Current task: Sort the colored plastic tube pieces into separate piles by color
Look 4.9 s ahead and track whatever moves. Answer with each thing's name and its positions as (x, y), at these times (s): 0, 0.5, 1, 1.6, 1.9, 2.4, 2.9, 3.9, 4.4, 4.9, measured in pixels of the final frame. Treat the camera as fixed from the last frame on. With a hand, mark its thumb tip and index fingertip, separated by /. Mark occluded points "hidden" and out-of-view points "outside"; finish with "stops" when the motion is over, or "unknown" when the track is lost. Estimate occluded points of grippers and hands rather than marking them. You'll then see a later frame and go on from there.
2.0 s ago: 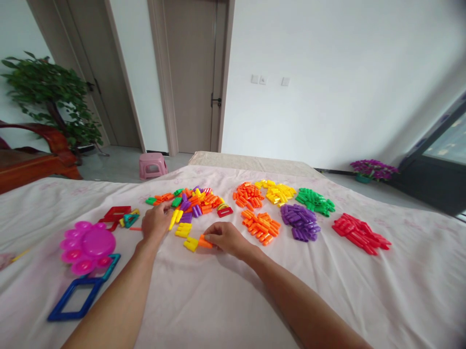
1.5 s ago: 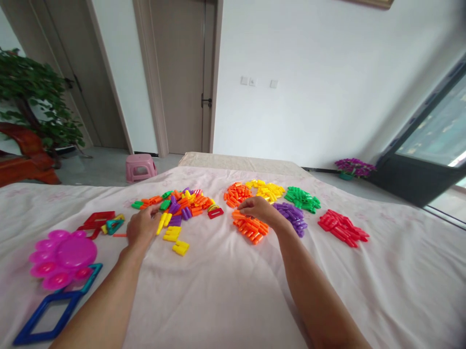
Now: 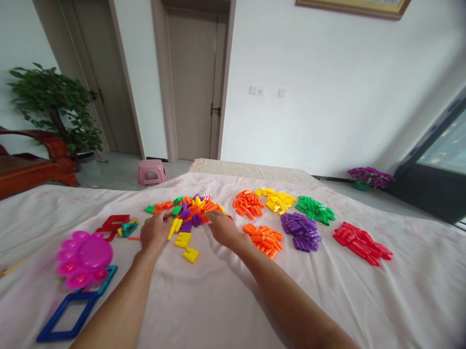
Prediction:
pink paw-shaped toy: (85, 258) (85, 258) (85, 258) (85, 258) (85, 258) (85, 258) (85, 258) (85, 258) (89, 236) hidden
left hand: (170, 218)/(170, 213) (170, 218)/(170, 213) (167, 217)/(169, 212) (155, 233)/(154, 223) (149, 240)/(155, 228) (161, 206)/(160, 201) (183, 210)/(183, 211) (159, 237)/(148, 219) (108, 249)/(93, 229) unknown
right hand: (212, 225)/(204, 220) (216, 226)/(214, 219) (227, 228)/(221, 219) (217, 254)/(212, 249) stops

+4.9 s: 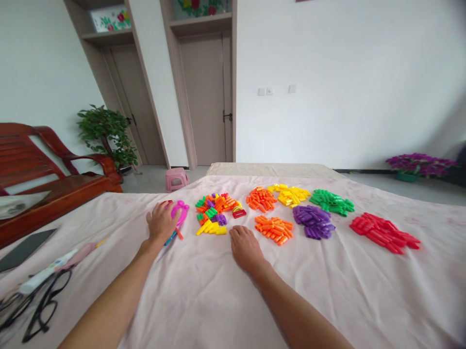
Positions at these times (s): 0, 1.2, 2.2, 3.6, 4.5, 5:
purple tube piece: hidden hidden (222, 222) (265, 198) hidden hidden
right hand: (234, 237)/(229, 235) (222, 221)/(221, 216) (318, 205)/(317, 203) (262, 202)/(260, 194) (232, 219)/(226, 218) (221, 228)/(222, 220)

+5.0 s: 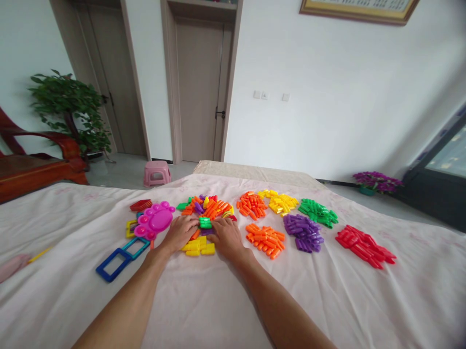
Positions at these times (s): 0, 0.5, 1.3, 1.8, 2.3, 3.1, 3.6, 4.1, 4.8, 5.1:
purple tube piece: (207, 232) (236, 213) hidden hidden hidden hidden hidden hidden hidden hidden
green tube piece: (205, 223) (205, 223) (205, 223) (205, 223) (225, 233) (313, 204) hidden hidden hidden hidden
right hand: (209, 237)/(210, 227) (237, 219)/(238, 209) (301, 213)/(305, 207) (221, 226)/(214, 222) (217, 235)/(216, 233) (301, 206)/(302, 205) (289, 221)/(289, 221) unknown

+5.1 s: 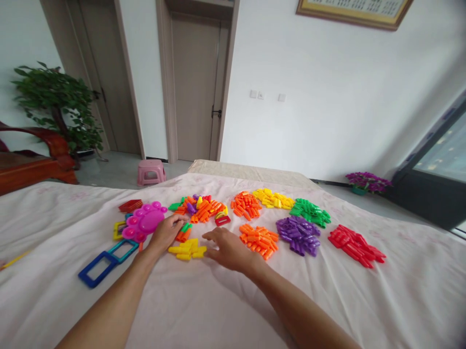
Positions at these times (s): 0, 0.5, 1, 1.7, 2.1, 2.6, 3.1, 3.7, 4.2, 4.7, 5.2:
yellow tube pieces: (199, 252) (206, 239) (209, 233) (276, 197) hidden hidden hidden hidden hidden hidden hidden
yellow tube piece: hidden hidden hidden (200, 228) (200, 228) (198, 230) (244, 213) hidden hidden hidden hidden
long yellow tube piece: (182, 256) (182, 256) (182, 256) (182, 256) (182, 256) (182, 256) (182, 256) (182, 256) (189, 242) (205, 226) (270, 197)
left hand: (183, 221)/(188, 219) (183, 220)/(188, 220) (203, 231)/(203, 228) (184, 215)/(186, 213) (184, 217)/(186, 216) (185, 218)/(187, 216) (185, 217)/(187, 216) (184, 217)/(186, 216) (187, 215)/(189, 216) (197, 225)/(198, 226) (191, 220)/(193, 221)
right hand: (208, 251)/(204, 238) (209, 247)/(205, 233) (211, 241)/(211, 227) (278, 200)/(278, 192) (234, 221)/(226, 217) (199, 236)/(199, 229) (245, 217)/(243, 210) (237, 222)/(229, 219) (195, 248)/(193, 238) (209, 232)/(208, 220) (269, 199)/(272, 193)

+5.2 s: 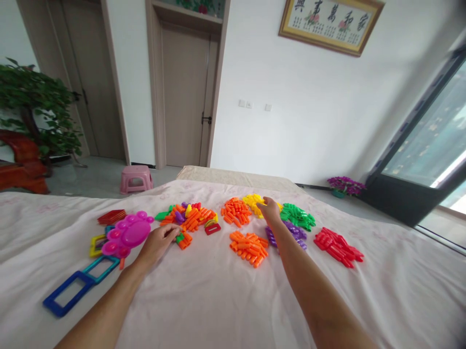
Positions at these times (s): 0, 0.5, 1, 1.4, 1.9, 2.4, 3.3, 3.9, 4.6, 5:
orange tube pieces: (185, 241) (185, 241) (187, 241) (192, 239) (238, 214) hidden hidden hidden hidden hidden
green tube piece: (180, 238) (180, 238) (179, 239) (179, 235) (180, 238) (180, 238) (180, 253) (203, 253) (300, 222) hidden
right hand: (258, 205)/(260, 198) (208, 232)/(203, 229) (190, 240)/(187, 235) (198, 238)/(194, 235) (238, 217)/(237, 216) (247, 207)/(247, 201) (184, 262)/(181, 250) (208, 261)/(204, 250) (301, 223)/(298, 229) (306, 231)/(300, 231)

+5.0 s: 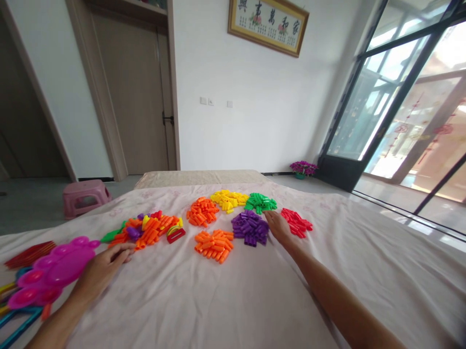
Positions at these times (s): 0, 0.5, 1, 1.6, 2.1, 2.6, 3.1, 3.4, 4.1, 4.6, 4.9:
heap of mixed-color tube pieces: (145, 230) (145, 230) (145, 230) (144, 228) (148, 231) (136, 239) stops
orange tube piece: hidden hidden hidden hidden hidden hidden (170, 224) (190, 207) hidden hidden hidden
left hand: (131, 251)/(133, 248) (131, 250)/(134, 247) (121, 246)/(125, 239) (118, 233)/(115, 224) (142, 224)/(145, 217) (114, 254)/(118, 243) (106, 255)/(116, 249) (108, 254)/(119, 248) (127, 255)/(131, 255) (134, 257)/(134, 256) (134, 255)/(130, 261)
right hand: (267, 214)/(263, 216) (280, 216)/(277, 214) (191, 229)/(185, 215) (172, 229)/(172, 219) (163, 235)/(166, 221) (165, 242)/(153, 230) (169, 223)/(170, 219) (187, 210)/(190, 204) (152, 244)/(152, 247) (153, 247)/(151, 245) (156, 245)/(155, 243)

